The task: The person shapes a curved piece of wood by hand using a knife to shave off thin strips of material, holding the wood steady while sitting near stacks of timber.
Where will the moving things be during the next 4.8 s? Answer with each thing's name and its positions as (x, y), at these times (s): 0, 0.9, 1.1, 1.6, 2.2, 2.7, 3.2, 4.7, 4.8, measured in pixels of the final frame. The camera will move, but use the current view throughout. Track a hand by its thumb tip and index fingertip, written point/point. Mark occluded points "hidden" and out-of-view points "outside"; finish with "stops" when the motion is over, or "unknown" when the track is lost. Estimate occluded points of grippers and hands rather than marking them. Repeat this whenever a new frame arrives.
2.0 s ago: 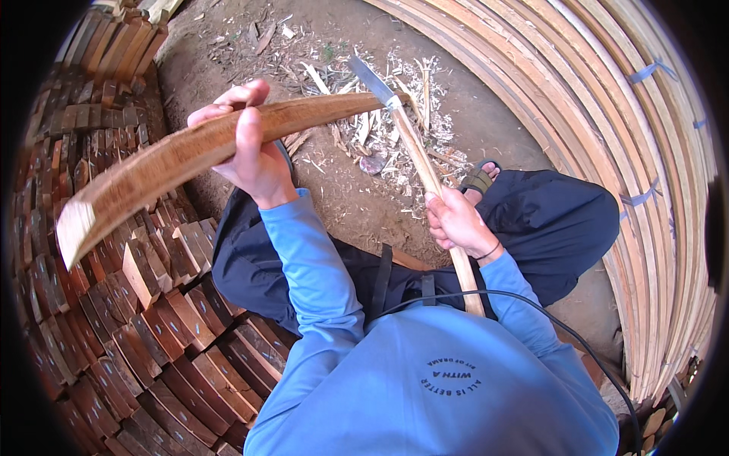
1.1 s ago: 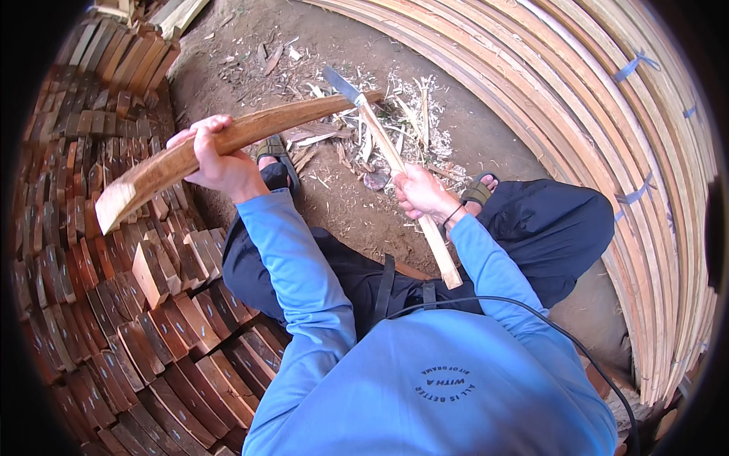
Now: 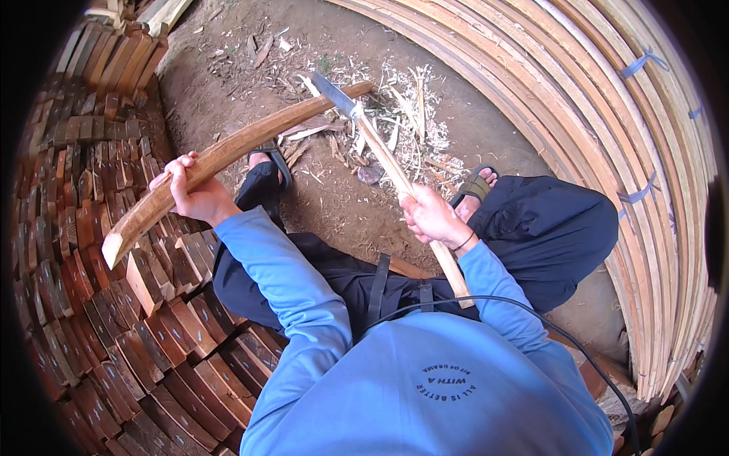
curved brown piece of wood: (229, 148) (234, 158) (233, 160) (224, 149) (218, 151) (220, 152) (220, 158) (236, 161) (231, 158)
long wooden-handled knife: (398, 176) (383, 192) (381, 192) (389, 175) (389, 174) (399, 180) (392, 178) (377, 182) (386, 187)
left hand: (177, 170)/(167, 176) (174, 188)/(173, 190) (173, 186)/(174, 186) (181, 157)/(181, 157) (197, 144)/(183, 154) (200, 141)/(186, 154) (196, 154)/(183, 165) (184, 182)/(188, 179) (180, 178)/(184, 175)
right hand: (402, 199)/(404, 204) (387, 209)/(392, 219) (385, 210)/(390, 219) (391, 195)/(393, 201) (393, 196)/(395, 204) (405, 204)/(407, 210) (397, 201)/(399, 210) (378, 199)/(385, 203) (390, 205)/(397, 210)

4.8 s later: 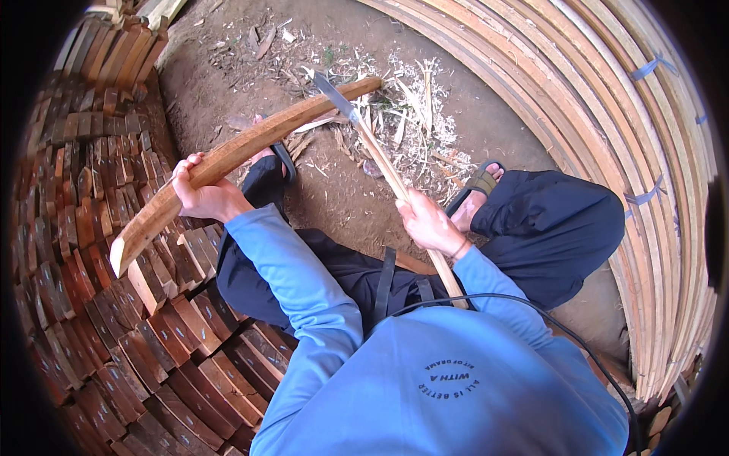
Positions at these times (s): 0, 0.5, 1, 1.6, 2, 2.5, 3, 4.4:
long wooden-handled knife: (395, 181) (404, 167) (409, 173) (418, 178) (421, 174) (431, 192) (425, 177) (421, 181)
left hand: (182, 171)/(187, 168) (202, 145)/(189, 155) (200, 140)/(190, 149) (207, 134)/(201, 140) (211, 126)/(201, 136) (208, 134)/(207, 136) (219, 121)/(222, 123) (211, 118)/(204, 123)
right hand: (398, 200)/(405, 205) (406, 183)/(409, 195) (409, 196)/(411, 203) (419, 199)/(421, 210) (421, 193)/(422, 204) (432, 217)/(437, 228) (426, 201)/(431, 211) (421, 203)/(429, 215)

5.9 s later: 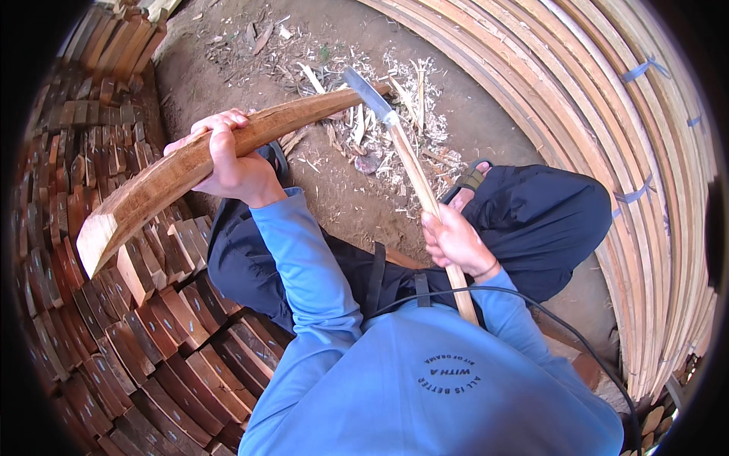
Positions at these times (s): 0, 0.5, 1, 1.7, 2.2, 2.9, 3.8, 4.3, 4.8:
curved brown piece of wood: (236, 136) (245, 129) (241, 146) (239, 137) (216, 137) (194, 157) (234, 146) (231, 141) (229, 142)
long wooden-handled knife: (420, 185) (414, 168) (413, 181) (401, 166) (420, 159) (456, 127) (409, 184) (398, 163) (409, 173)
left hand: (218, 127)/(207, 130) (225, 116)/(208, 125) (194, 160)/(194, 156) (211, 132)/(204, 136) (246, 104)/(228, 104) (217, 125)/(196, 133) (187, 158)/(189, 156) (191, 147)/(193, 145) (211, 134)/(189, 145)
right hand: (423, 215)/(426, 226) (413, 192)/(415, 200) (412, 201)/(414, 207) (402, 185)/(403, 193) (421, 171)/(426, 180) (454, 134)/(451, 145) (411, 204)/(412, 213) (394, 172)/(398, 182) (409, 190)/(411, 197)

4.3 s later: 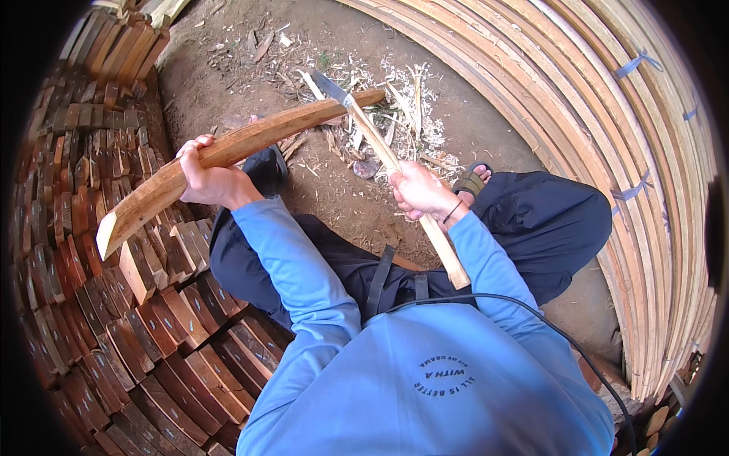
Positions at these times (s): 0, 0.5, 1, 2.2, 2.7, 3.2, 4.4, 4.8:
curved brown piece of wood: (231, 147) (229, 148) (227, 146) (227, 139) (221, 143) (220, 157) (225, 151) (223, 157)
long wooden-handled knife: (393, 168) (405, 177) (405, 184) (408, 181) (402, 171) (416, 176) (398, 178) (407, 191)
left hand: (193, 152)/(196, 151) (213, 141)/(191, 151) (206, 141)/(191, 149) (209, 128)/(206, 130) (212, 126)/(214, 126) (197, 152)/(199, 150) (204, 145)/(202, 147) (203, 145)/(193, 153)
right hand: (390, 177)/(394, 186) (405, 194)/(406, 201) (410, 213)/(413, 220) (412, 208)/(418, 219) (399, 190)/(399, 199) (416, 195)/(419, 203) (402, 203)/(405, 211) (410, 216)/(415, 228)

